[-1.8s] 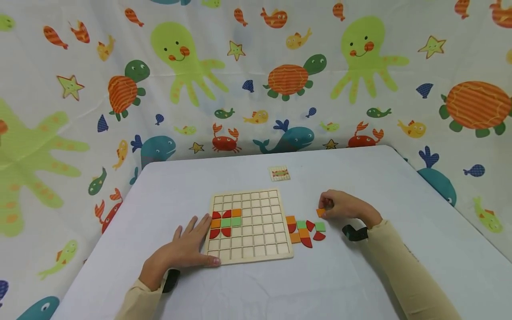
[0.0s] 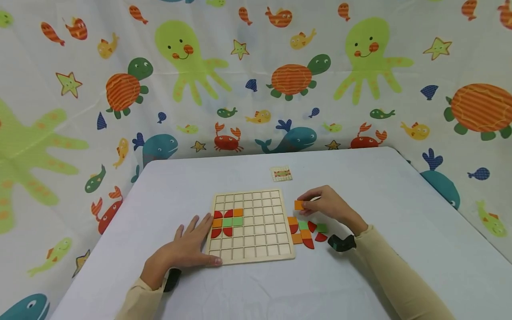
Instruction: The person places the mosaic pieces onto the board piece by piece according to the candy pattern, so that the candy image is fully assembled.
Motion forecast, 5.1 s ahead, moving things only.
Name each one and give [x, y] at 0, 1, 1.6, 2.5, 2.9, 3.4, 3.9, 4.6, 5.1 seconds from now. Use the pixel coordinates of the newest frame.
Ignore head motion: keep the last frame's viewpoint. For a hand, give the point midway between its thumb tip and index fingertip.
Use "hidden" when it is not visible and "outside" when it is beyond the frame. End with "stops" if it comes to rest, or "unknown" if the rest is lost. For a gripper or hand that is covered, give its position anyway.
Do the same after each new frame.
orange square tile: [299, 205] [265, 213] [244, 219] [238, 230] stops
right hand: [295, 202] [262, 212] [240, 218] [235, 228] [234, 229] [235, 230] [239, 223] [266, 206] [283, 216]

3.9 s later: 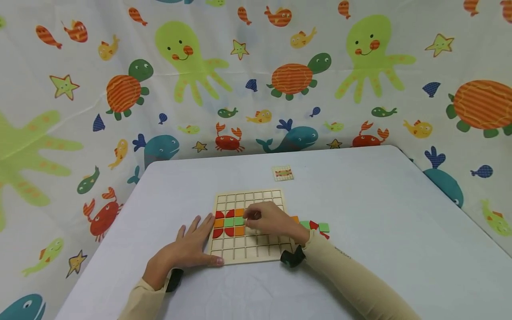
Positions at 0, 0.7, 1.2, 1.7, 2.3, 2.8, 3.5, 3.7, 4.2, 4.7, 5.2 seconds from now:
orange square tile: [295, 219] [295, 219] [295, 219] [293, 218] [293, 216] [295, 210] [289, 206] [283, 204] [269, 202] [256, 203] [250, 206]
right hand: [240, 223] [267, 207] [284, 216] [288, 218] [287, 216] [289, 211] [284, 203] [280, 202] [267, 201] [254, 202] [247, 205]

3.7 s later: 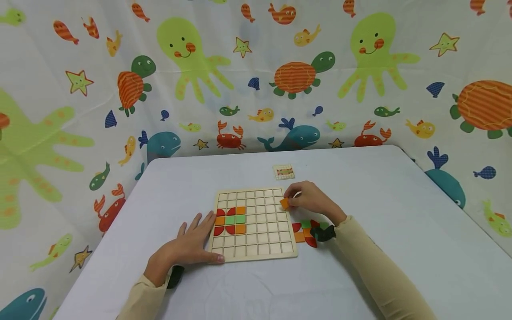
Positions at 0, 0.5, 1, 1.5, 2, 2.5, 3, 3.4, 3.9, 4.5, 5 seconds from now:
orange square tile: [285, 204] [271, 201] [258, 202] [252, 205] [251, 207] stops
right hand: [281, 201] [269, 200] [256, 201] [249, 203] [248, 206] [247, 208] [248, 209] [253, 203] [275, 198] [304, 208] [316, 220]

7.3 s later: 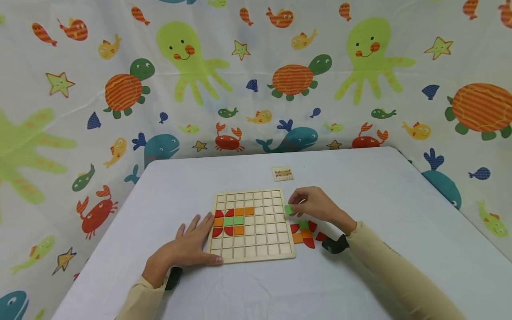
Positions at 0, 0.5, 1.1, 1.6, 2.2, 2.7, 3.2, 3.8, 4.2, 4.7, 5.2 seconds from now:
light green square tile: [289, 209] [279, 209] [264, 212] [256, 214] [249, 219] stops
right hand: [285, 208] [277, 208] [262, 211] [253, 212] [246, 217] [246, 218] [246, 218] [250, 211] [256, 207] [276, 210] [290, 226]

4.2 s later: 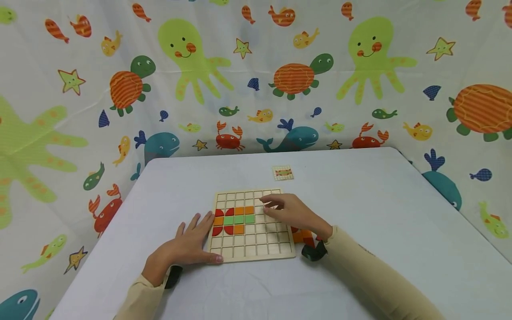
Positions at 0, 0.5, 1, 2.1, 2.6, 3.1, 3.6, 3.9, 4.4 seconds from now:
orange square tile: [298, 237] [298, 237] [298, 237] [297, 239] [295, 238] [286, 230] [275, 226] [266, 224] [258, 221]
right hand: [257, 206] [277, 210] [291, 225] [295, 240] [291, 237] [283, 228] [270, 224] [263, 222] [253, 220]

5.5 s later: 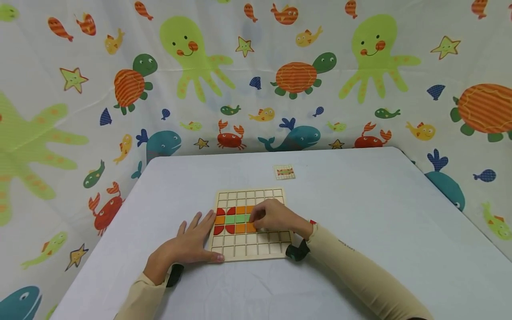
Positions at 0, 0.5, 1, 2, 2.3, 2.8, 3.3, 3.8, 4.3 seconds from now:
right hand: [247, 226] [246, 227] [247, 226] [264, 217] [279, 212] [293, 213] [291, 226] [296, 223] [308, 226]

